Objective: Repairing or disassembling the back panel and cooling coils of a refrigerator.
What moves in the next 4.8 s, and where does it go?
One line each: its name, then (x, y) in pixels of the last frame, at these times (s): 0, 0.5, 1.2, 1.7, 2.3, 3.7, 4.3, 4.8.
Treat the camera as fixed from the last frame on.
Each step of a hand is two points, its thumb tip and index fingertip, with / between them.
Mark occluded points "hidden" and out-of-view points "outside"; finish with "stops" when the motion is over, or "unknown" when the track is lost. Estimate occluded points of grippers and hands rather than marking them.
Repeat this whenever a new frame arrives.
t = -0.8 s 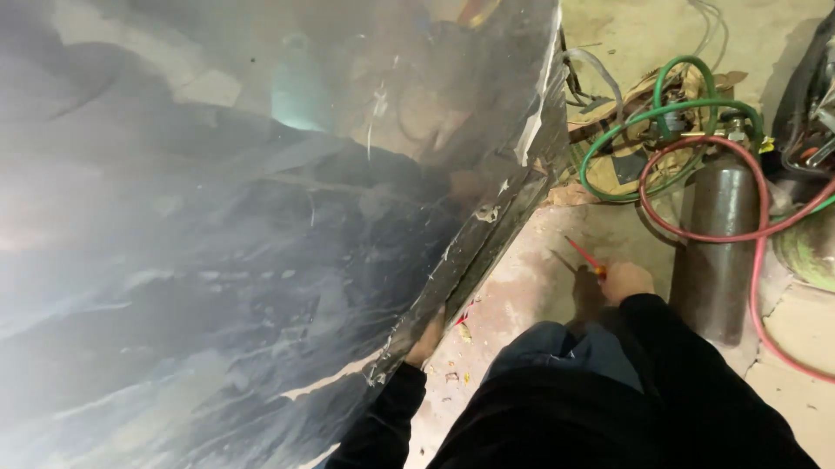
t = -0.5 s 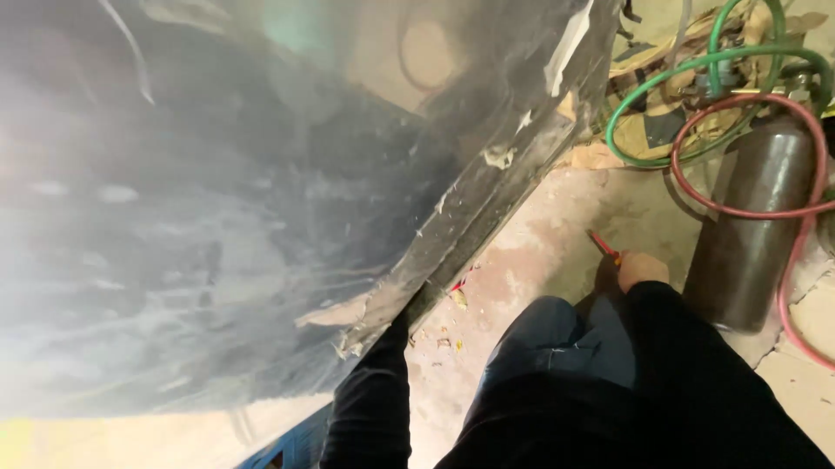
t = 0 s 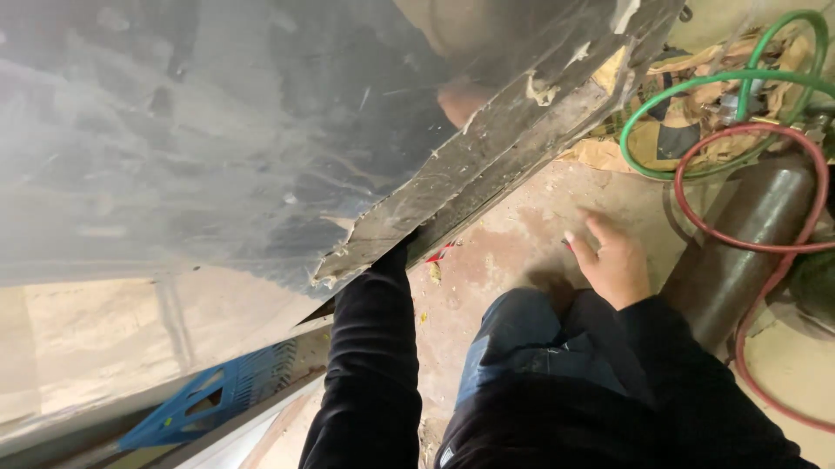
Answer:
red and yellow screwdriver: (595, 267) (579, 278) stops
left hand: (401, 304)/(397, 288) (358, 286)/(351, 272) (313, 299)/(306, 284) (269, 309)/(261, 293) (283, 305)/(275, 288) (491, 210)/(491, 194) (538, 88)/(536, 73) (562, 90)/(536, 51)
right hand: (571, 237)/(579, 213) (542, 139)/(544, 140) (541, 123)/(525, 94) (544, 104)/(540, 85) (498, 133)/(493, 123) unknown

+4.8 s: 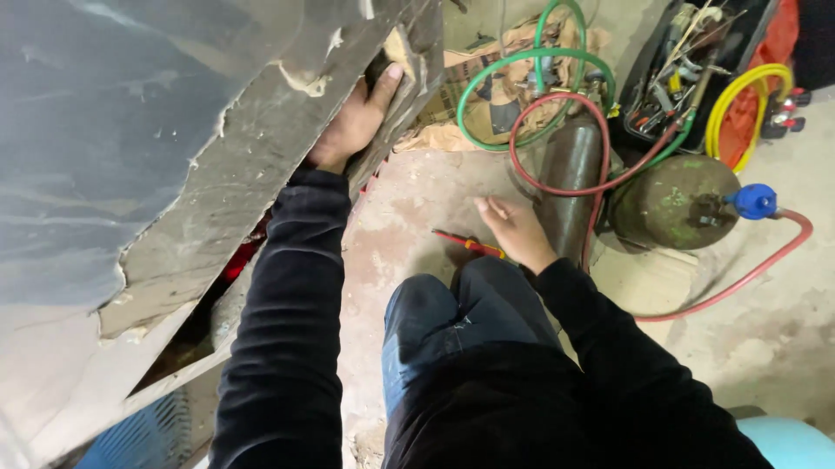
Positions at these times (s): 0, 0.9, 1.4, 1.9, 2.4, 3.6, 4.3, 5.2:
left hand: (400, 71)/(367, 36) (330, 84)/(323, 62) (350, 74)/(346, 66) (358, 100)/(344, 77) (289, 159)/(274, 143) (330, 224)/(311, 186) (328, 218)/(289, 176) outside
right hand: (481, 204)/(486, 209) (485, 217)/(485, 215) (462, 213)/(461, 204) (463, 231)/(462, 222) (394, 200)/(381, 174) (360, 254)/(355, 232) (417, 320)/(414, 304) unknown

